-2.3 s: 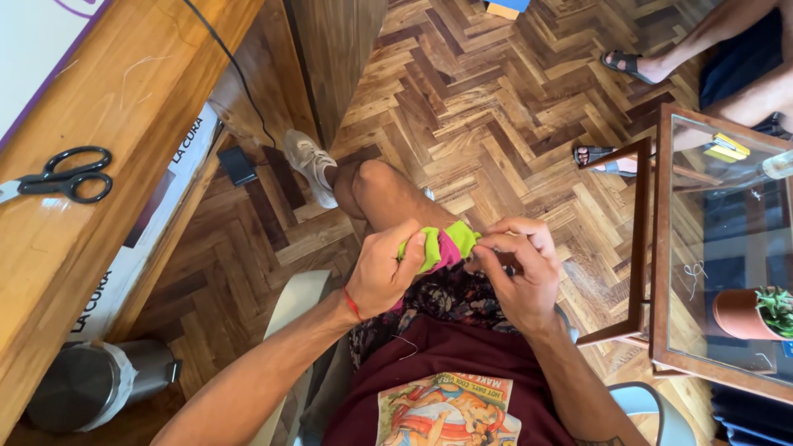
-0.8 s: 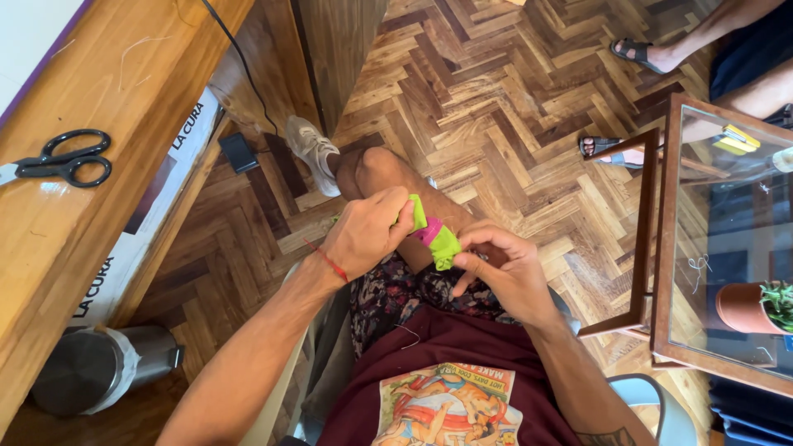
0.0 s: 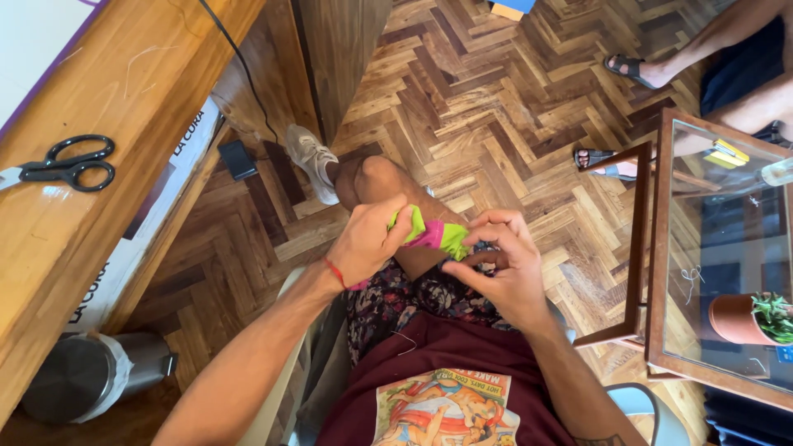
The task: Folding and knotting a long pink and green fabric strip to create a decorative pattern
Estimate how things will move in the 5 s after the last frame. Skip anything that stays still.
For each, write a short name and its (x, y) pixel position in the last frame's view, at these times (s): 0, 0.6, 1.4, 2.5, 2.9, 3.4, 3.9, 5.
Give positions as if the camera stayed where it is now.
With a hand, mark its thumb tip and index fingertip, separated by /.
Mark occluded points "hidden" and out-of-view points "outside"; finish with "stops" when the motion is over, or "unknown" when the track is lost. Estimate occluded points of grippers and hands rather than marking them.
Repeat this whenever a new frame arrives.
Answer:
pink and green striped fabric strip: (431, 233) (501, 235) (440, 303) (454, 285) (458, 248) (445, 222) (446, 211) (478, 194)
left hand: (414, 211)/(396, 228) (417, 228)/(416, 237) (451, 297)/(449, 287) (449, 273)/(438, 272) (412, 218)/(412, 234) (387, 188)/(387, 192) (362, 163)/(377, 153) (352, 170)/(348, 176)
right hand: (452, 263)/(469, 242) (595, 219)/(604, 197) (449, 314)/(445, 268) (454, 283)/(454, 264) (457, 259)/(472, 253) (470, 246)/(482, 234) (497, 237)/(516, 238) (522, 218)/(527, 215)

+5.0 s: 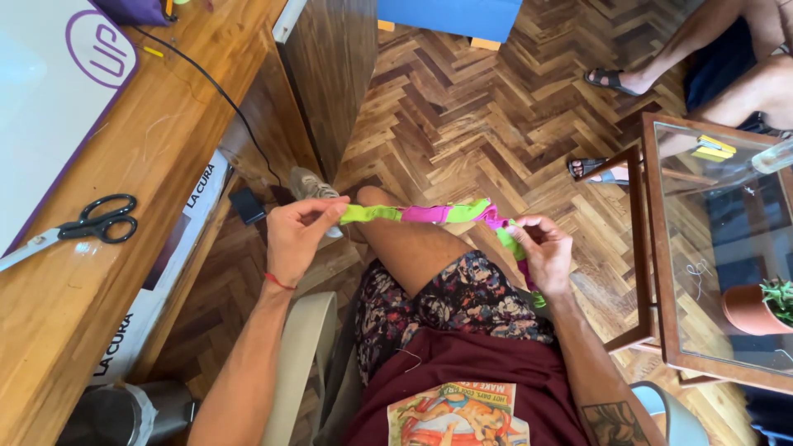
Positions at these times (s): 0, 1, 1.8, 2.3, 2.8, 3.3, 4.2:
pink and green striped fabric strip: (461, 212) (390, 235) (400, 220) (423, 213) (428, 252) (463, 233) (473, 262)
left hand: (342, 203)/(339, 209) (232, 188)/(240, 197) (225, 191)/(237, 197) (247, 194)/(260, 201) (362, 203)/(367, 216) (453, 226)/(457, 239) (459, 260)/(451, 263)
right hand: (508, 230)/(513, 227) (487, 268)/(485, 253) (546, 231)/(548, 233) (617, 217)/(614, 217) (509, 241)/(538, 210) (482, 233)/(486, 231) (489, 261)/(489, 248)

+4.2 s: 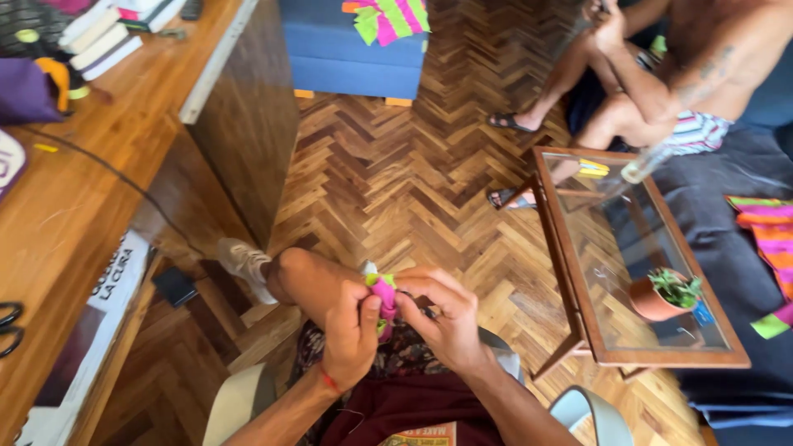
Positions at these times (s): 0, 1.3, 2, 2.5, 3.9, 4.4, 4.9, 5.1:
pink and green striped fabric strip: (385, 300) (454, 269) (486, 252) (391, 300) (360, 288) (328, 298) (325, 306) (324, 303)
left hand: (374, 300)/(371, 305) (317, 259)/(315, 265) (276, 242)/(284, 246) (273, 271)/(273, 273) (181, 229)/(198, 232) (148, 196)/(167, 199) (141, 197)/(161, 202) (131, 196)/(151, 202)
right hand: (395, 296)/(393, 285) (597, 198)/(591, 209) (667, 247)/(643, 251) (460, 317)/(445, 293) (453, 327)/(442, 314) (459, 361)/(448, 353) (431, 378)/(436, 369) (446, 370)/(442, 369)

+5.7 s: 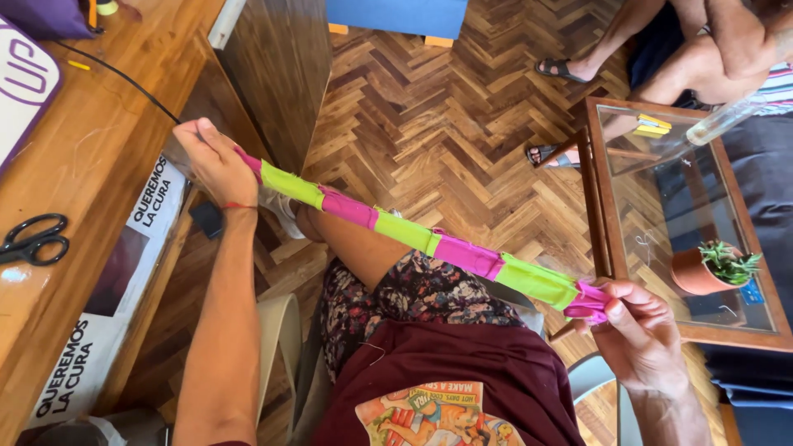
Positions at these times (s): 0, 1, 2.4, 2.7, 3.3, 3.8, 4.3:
pink and green striped fabric strip: (415, 235) (404, 233) (368, 235) (379, 234) (390, 261) (361, 245) (371, 221)
left hand: (199, 127)/(209, 134) (232, 109)/(242, 115) (224, 164)/(218, 171) (216, 158)/(214, 162) (312, 159)/(305, 167) (417, 203)/(431, 215) (441, 205)/(444, 204)
right hand: (610, 310)/(606, 288) (546, 307)/(539, 275) (498, 270)/(496, 269) (529, 271)/(523, 271) (507, 245)/(500, 245) (438, 245)/(448, 226) (459, 242)/(456, 238)

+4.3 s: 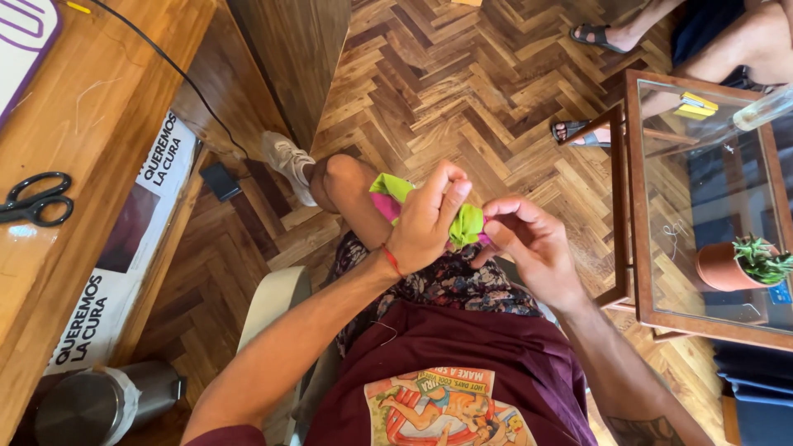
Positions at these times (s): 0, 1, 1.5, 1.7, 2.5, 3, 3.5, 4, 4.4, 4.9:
pink and green striped fabric strip: (389, 198) (368, 201) (370, 204) (369, 203) (368, 205) (365, 205) (361, 219) (435, 262) (435, 230) (466, 208)
left hand: (466, 186)/(469, 185) (454, 177)/(454, 177) (458, 186)/(455, 186) (466, 188)/(461, 191) (474, 195)/(465, 196) (471, 190)/(464, 191) (470, 188)/(467, 194) (463, 182)/(471, 196) (452, 175)/(455, 191) (275, 80)/(284, 94)
right hand: (484, 228)/(480, 223) (472, 242)/(470, 233) (472, 228)/(473, 225) (489, 217)/(488, 217) (475, 232)/(472, 229) (497, 217)/(497, 220) (498, 227)/(491, 227) (498, 217)/(495, 216) (512, 224)/(515, 222) (697, 215)/(693, 210)

